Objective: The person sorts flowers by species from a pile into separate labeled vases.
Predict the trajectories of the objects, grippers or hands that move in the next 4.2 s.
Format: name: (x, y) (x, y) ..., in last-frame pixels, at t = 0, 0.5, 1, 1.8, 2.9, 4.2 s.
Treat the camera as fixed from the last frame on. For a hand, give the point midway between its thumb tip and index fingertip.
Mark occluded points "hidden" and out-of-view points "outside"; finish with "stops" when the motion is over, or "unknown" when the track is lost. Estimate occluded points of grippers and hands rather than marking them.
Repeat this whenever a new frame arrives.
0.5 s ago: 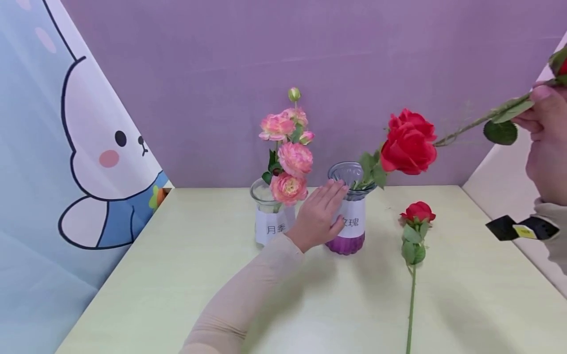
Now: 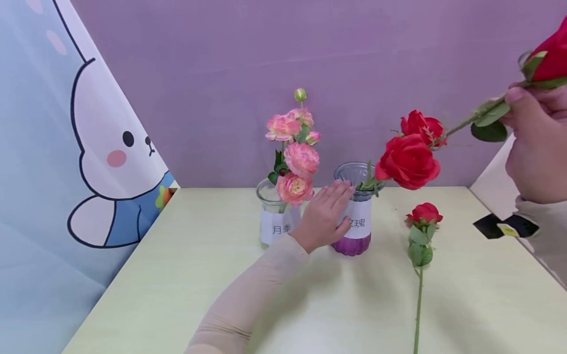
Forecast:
crimson rose with dark stem: hidden hidden (447, 104) (432, 116) (408, 125) (418, 132)

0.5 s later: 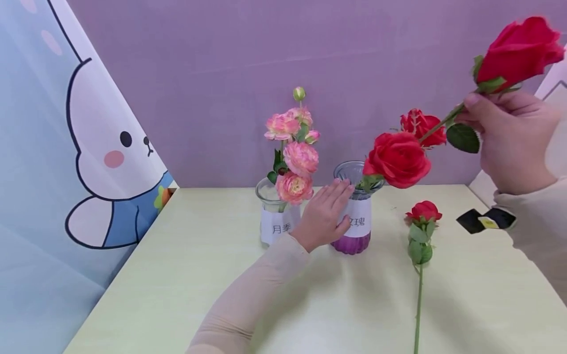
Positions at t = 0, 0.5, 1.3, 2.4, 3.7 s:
crimson rose with dark stem: hidden (446, 102) (431, 115) (407, 123) (417, 130)

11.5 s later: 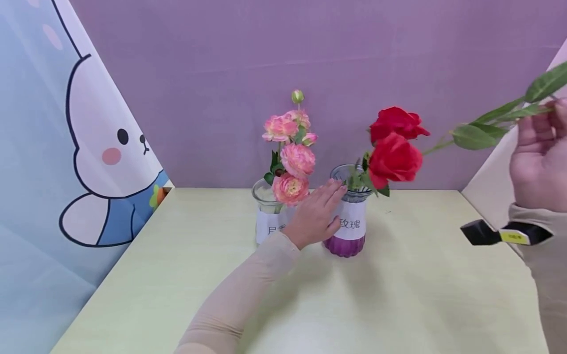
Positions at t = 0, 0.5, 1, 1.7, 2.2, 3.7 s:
red rose with light green stem: hidden (466, 96) (466, 92) (439, 103) (415, 112) (411, 140)

